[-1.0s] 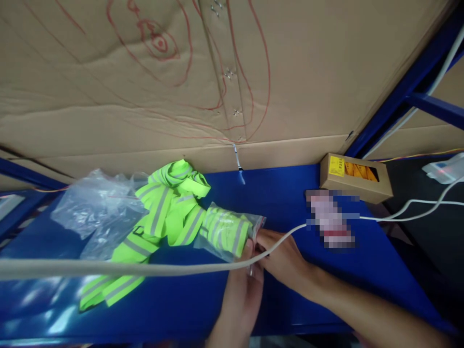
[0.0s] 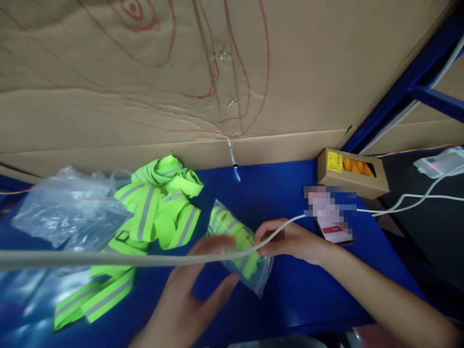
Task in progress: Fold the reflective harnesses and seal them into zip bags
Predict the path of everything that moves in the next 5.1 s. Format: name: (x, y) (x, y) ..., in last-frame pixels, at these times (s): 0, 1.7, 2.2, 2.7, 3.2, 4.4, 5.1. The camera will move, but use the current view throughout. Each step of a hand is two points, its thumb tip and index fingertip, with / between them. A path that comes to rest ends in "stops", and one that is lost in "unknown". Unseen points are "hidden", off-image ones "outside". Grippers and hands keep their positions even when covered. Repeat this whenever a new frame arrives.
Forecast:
zip bag with folded green harness: (238, 246) (239, 265) (245, 269) (244, 270) (248, 272) (256, 281) (258, 282)
left hand: (241, 279)/(231, 236) (243, 231)/(243, 234) (248, 239)/(245, 245) (244, 239)/(236, 251) (247, 241)/(242, 252) (252, 251)/(252, 255) (255, 246)/(251, 252)
right hand: (256, 252)/(255, 244) (263, 230)/(265, 236) (266, 235)/(272, 243) (268, 238)/(273, 244) (265, 239)/(270, 248) (261, 250)/(262, 252) (263, 248)/(266, 253)

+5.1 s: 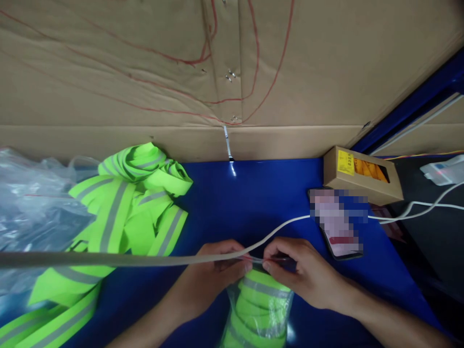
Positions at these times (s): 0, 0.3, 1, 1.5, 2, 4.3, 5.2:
zip bag with folded green harness: (260, 309) (261, 308) (264, 309) (265, 312) (261, 314) hidden outside
left hand: (256, 263)/(249, 267) (252, 257)/(247, 266) (253, 261)/(254, 264) (253, 264)/(255, 268) (253, 262)/(250, 271) outside unknown
right hand: (266, 263)/(268, 270) (266, 260)/(266, 265) (263, 259)/(266, 268) (261, 263)/(266, 272) (261, 267)/(258, 269) (277, 232)/(263, 238) (263, 261)/(275, 280)

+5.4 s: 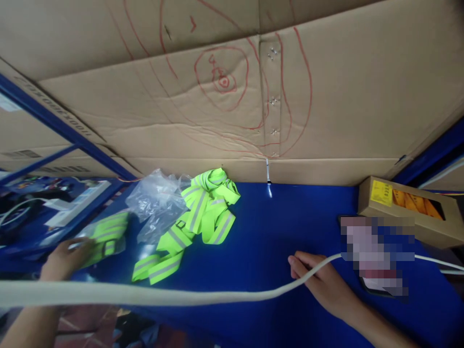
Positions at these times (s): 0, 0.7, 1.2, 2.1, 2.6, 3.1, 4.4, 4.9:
green reflective harness with black buckle: (210, 214) (217, 217) (232, 225) (287, 255) (284, 238) (280, 242) (257, 254) (255, 255)
left hand: (101, 232)/(89, 241) (214, 216)/(202, 201) (242, 237)/(233, 219) (248, 279)/(284, 263) (230, 297)/(250, 293) (261, 288)/(268, 257) unknown
right hand: (289, 258)/(298, 282) (288, 261)/(299, 284) (288, 261)/(290, 270) (299, 245)/(292, 246) (323, 222)/(318, 215) (314, 235)/(342, 206) (279, 287)/(262, 267) (252, 288)/(236, 267)

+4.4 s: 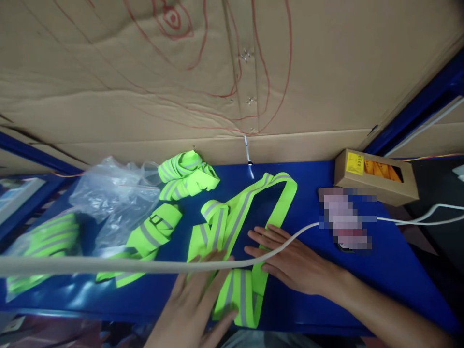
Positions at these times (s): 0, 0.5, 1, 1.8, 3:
green reflective harness with black buckle: (241, 237) (237, 237) (236, 238) (240, 219) (248, 205)
right hand: (265, 262)/(247, 248) (238, 269)/(220, 253) (231, 239)/(221, 228) (230, 279)/(225, 238) (272, 242)/(261, 237)

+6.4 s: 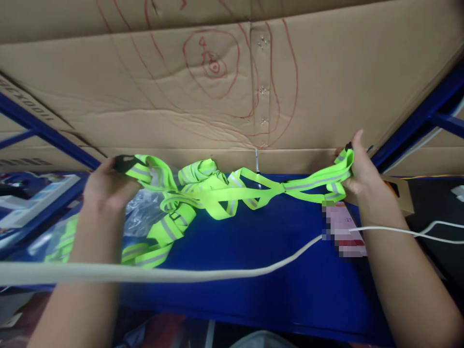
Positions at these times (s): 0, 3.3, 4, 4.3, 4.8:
green reflective harness with black buckle: (239, 191) (247, 212) (236, 209) (242, 207) (227, 211)
left hand: (120, 148)/(131, 161) (165, 187)/(160, 179) (204, 181)/(205, 173) (217, 191)/(208, 177) unknown

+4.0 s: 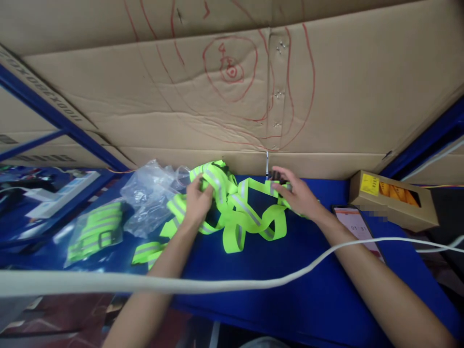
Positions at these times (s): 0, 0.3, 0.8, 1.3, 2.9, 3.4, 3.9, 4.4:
green reflective harness with black buckle: (246, 211) (254, 210) (239, 213) (253, 221) (245, 223) (226, 196) (237, 208) (252, 225)
left hand: (216, 182)/(217, 174) (231, 193)/(222, 179) unknown
right hand: (272, 187)/(268, 168) (281, 210)/(265, 187) (310, 172)/(322, 143) (290, 173)/(286, 171) (265, 203)/(257, 185) (277, 204)/(268, 188) (268, 204)/(265, 163) (309, 197)/(265, 162)

